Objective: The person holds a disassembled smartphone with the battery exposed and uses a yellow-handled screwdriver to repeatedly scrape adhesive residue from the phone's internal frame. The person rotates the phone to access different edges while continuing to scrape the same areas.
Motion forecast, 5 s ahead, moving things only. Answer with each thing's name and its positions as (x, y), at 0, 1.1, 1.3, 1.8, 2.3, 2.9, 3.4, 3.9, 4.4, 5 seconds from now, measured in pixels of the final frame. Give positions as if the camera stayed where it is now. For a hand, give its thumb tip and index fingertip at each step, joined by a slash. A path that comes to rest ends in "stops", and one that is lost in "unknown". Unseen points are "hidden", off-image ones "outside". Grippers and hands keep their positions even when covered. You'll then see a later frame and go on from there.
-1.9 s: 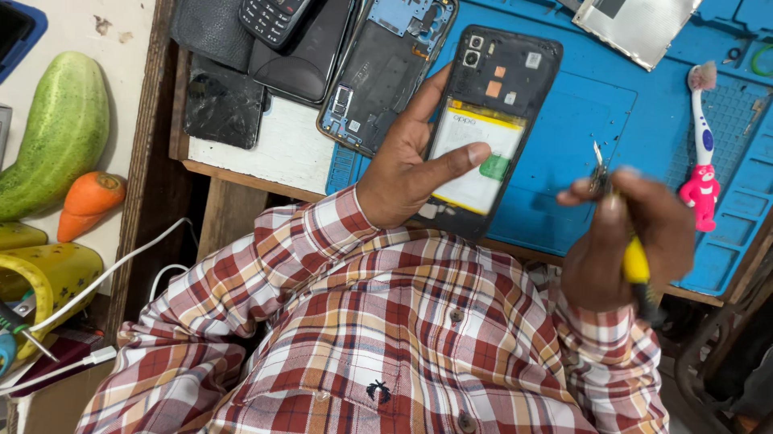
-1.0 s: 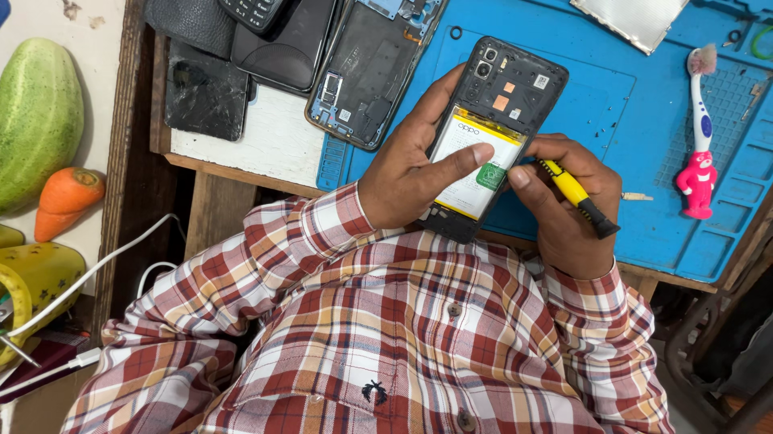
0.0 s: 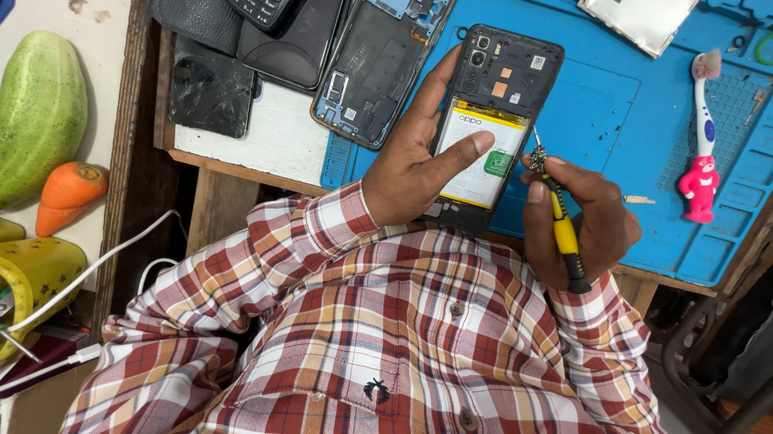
black Oppo smartphone with exposed battery: (493, 129) (495, 149) (498, 147) (492, 141) (499, 152) (500, 160) (493, 153) (496, 153) (485, 131) (485, 118)
yellow and black screwdriver: (560, 217) (555, 197) (568, 195) (551, 209) (591, 209) (642, 212) (628, 217) (627, 219) (598, 227) (563, 285)
left hand: (485, 140)/(463, 52) (491, 159)/(472, 66) (491, 165)/(476, 72) (487, 158)/(466, 65) (490, 174)/(480, 78) (493, 180)/(488, 82) (490, 170)/(481, 74) (489, 168)/(482, 73) (479, 141)/(459, 56) (484, 125)/(451, 40)
right hand: (539, 182)/(557, 168) (542, 161)/(556, 150) (558, 161)/(572, 146) (542, 171)/(550, 162) (575, 167)/(586, 154) (644, 166)/(624, 164) (614, 164)/(591, 193) (608, 164)/(587, 191) (562, 175)/(556, 207) (529, 230)/(534, 246)

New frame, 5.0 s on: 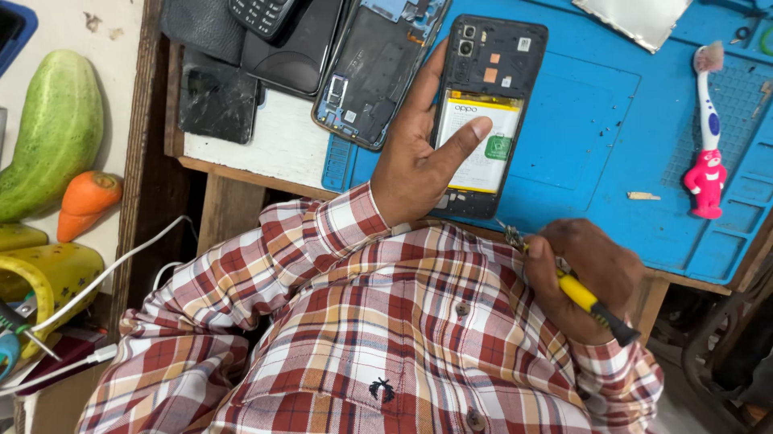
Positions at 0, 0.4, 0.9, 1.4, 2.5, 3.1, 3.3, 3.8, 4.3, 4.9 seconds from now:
black Oppo smartphone with exposed battery: (486, 118) (471, 85) (495, 132) (499, 143) (484, 178) (487, 181) (487, 180) (479, 174) (467, 167) (465, 183)
yellow and black screwdriver: (569, 283) (613, 256) (571, 227) (558, 230) (608, 161) (612, 171) (613, 168) (605, 166) (556, 179) (572, 192)
left hand: (485, 124)/(449, 42) (471, 93)/(435, 8) (489, 140)/(470, 56) (494, 160)/(472, 75) (481, 187)/(487, 108) (479, 193)/(485, 109) (479, 191)/(483, 110) (474, 180)/(481, 105) (464, 167)/(465, 97) (462, 168)/(484, 116)
right hand: (533, 228)/(538, 244) (593, 219)/(588, 204) (532, 204)/(529, 187) (516, 208)/(518, 199) (563, 134)/(557, 130) (563, 145)/(564, 133) (569, 137)/(564, 130) (546, 150)/(554, 123) (502, 180)/(515, 133) (541, 163)/(520, 149)

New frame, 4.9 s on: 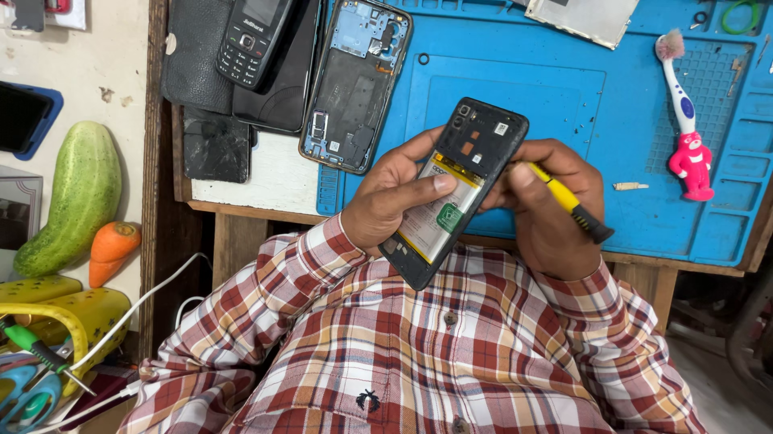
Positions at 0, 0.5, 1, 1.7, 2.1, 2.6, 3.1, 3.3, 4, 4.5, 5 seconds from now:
black Oppo smartphone with exposed battery: (454, 193) (464, 192) (473, 172) (457, 102) (443, 90) (419, 92) (453, 199) (449, 213) (438, 187) stops
yellow and black screwdriver: (558, 190) (572, 185) (572, 192) (532, 209) (532, 208) (545, 192) (595, 170) (587, 177) (609, 222) (583, 233) (592, 240)
left hand: (448, 179)/(467, 127) (460, 188)/(468, 123) (467, 185)/(449, 115) (446, 119)/(414, 40) (435, 101)/(406, 34) (421, 103)/(384, 55) (344, 171)/(439, 177) (448, 205)/(483, 202) (448, 174)/(463, 123) (447, 179)/(459, 103) (442, 179)/(461, 110)
right hand: (523, 166)/(503, 154) (541, 151)/(521, 151) (524, 166)/(517, 169) (483, 194)/(478, 196) (480, 194)/(476, 188) (498, 177)/(495, 159) (555, 158)/(541, 145) (543, 165)/(531, 157) (563, 181)/(572, 170) (546, 192)/(553, 184) (553, 195)/(563, 188)

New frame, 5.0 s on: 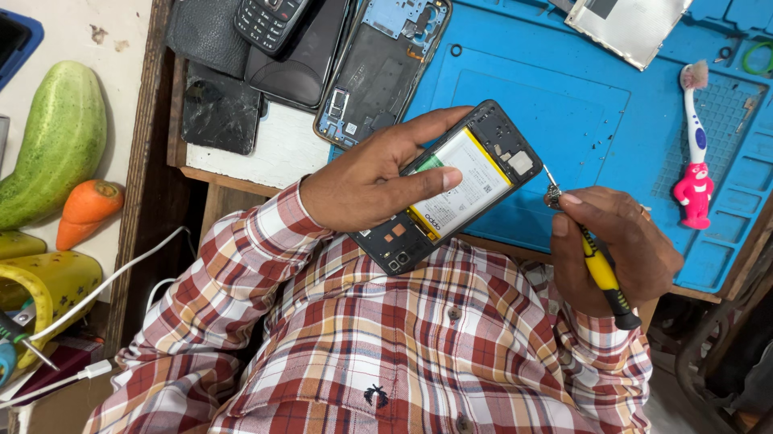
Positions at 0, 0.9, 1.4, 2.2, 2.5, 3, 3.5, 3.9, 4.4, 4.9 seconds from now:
black Oppo smartphone with exposed battery: (447, 188) (449, 193) (450, 201) (455, 212) (449, 210) (453, 214) (454, 218) (452, 218) (457, 233) (447, 185)
yellow and black screwdriver: (593, 256) (576, 254) (580, 252) (592, 263) (576, 254) (583, 264) (599, 273) (593, 276) (579, 262) (595, 224)
left hand: (458, 178)/(484, 110) (462, 186)/(488, 113) (465, 199)/(493, 128) (472, 209)/(507, 145) (469, 205)/(501, 142) (467, 211)/(500, 149) (473, 216)/(513, 146) (471, 216)/(506, 148) (475, 230)/(514, 164) (461, 174)/(482, 124)
right hand: (560, 207)/(572, 202) (551, 208)/(558, 203) (547, 204)/(555, 201) (547, 219)/(579, 214) (530, 240)/(573, 219) (564, 244)/(577, 230) (586, 254)/(595, 239) (579, 256)/(589, 243) (563, 240)/(568, 227) (573, 217)/(585, 199)

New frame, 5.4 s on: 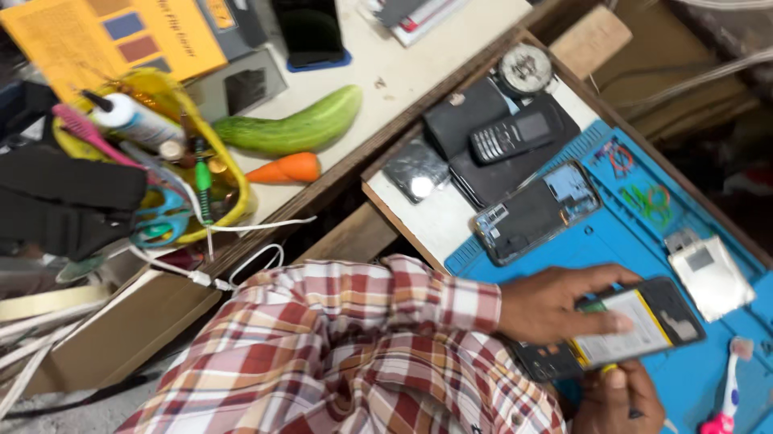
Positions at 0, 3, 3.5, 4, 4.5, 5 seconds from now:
black Oppo smartphone with exposed battery: (608, 329) (609, 340) (569, 288) (569, 315) (568, 319) (573, 313)
yellow and black screwdriver: (608, 370) (590, 370) (604, 391) outside outside (624, 432)
left hand: (618, 323)/(637, 288) (695, 224)/(752, 161) (557, 271)/(566, 276) (560, 305)/(572, 299) (557, 311)/(570, 303) (563, 310)/(574, 300)
right hand: (623, 369)/(613, 340) (596, 375)/(585, 347) (616, 395)/(597, 376) outside/(671, 426) (649, 431)/(662, 415) (619, 402)/(625, 407)

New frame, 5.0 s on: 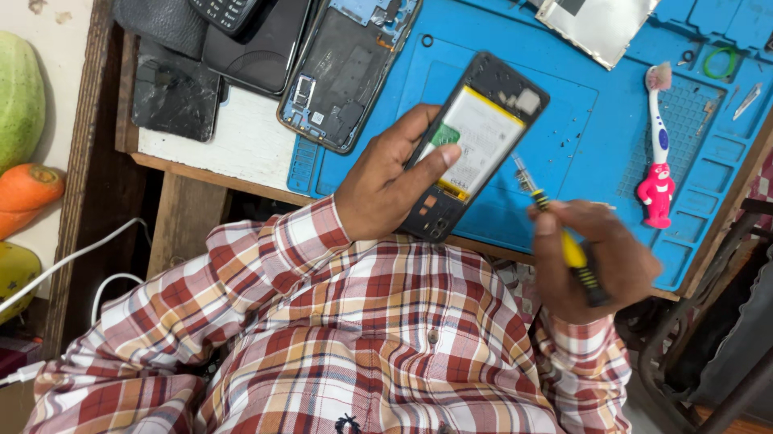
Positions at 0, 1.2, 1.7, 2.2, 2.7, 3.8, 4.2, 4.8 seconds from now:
black Oppo smartphone with exposed battery: (469, 146) (493, 104) (491, 108) (488, 112) (481, 156) (421, 201) (433, 224) (454, 204)
yellow and black screwdriver: (563, 236) (566, 267) (546, 224) (569, 181) (643, 239) (557, 278) (593, 260) (577, 224)
left hand: (453, 151)/(467, 129) (473, 104)/(483, 84) (477, 111)/(485, 92) (476, 115)/(486, 93) (464, 164)/(489, 110) (415, 210)/(448, 128) (429, 230)/(474, 163) (429, 197)/(472, 102)
right hand: (550, 210)/(557, 211) (548, 246)/(555, 250) (541, 199)/(552, 197) (562, 150)/(576, 149) (631, 221)/(649, 214) (545, 254)/(560, 250) (572, 238)/(590, 231) (553, 216)/(576, 218)

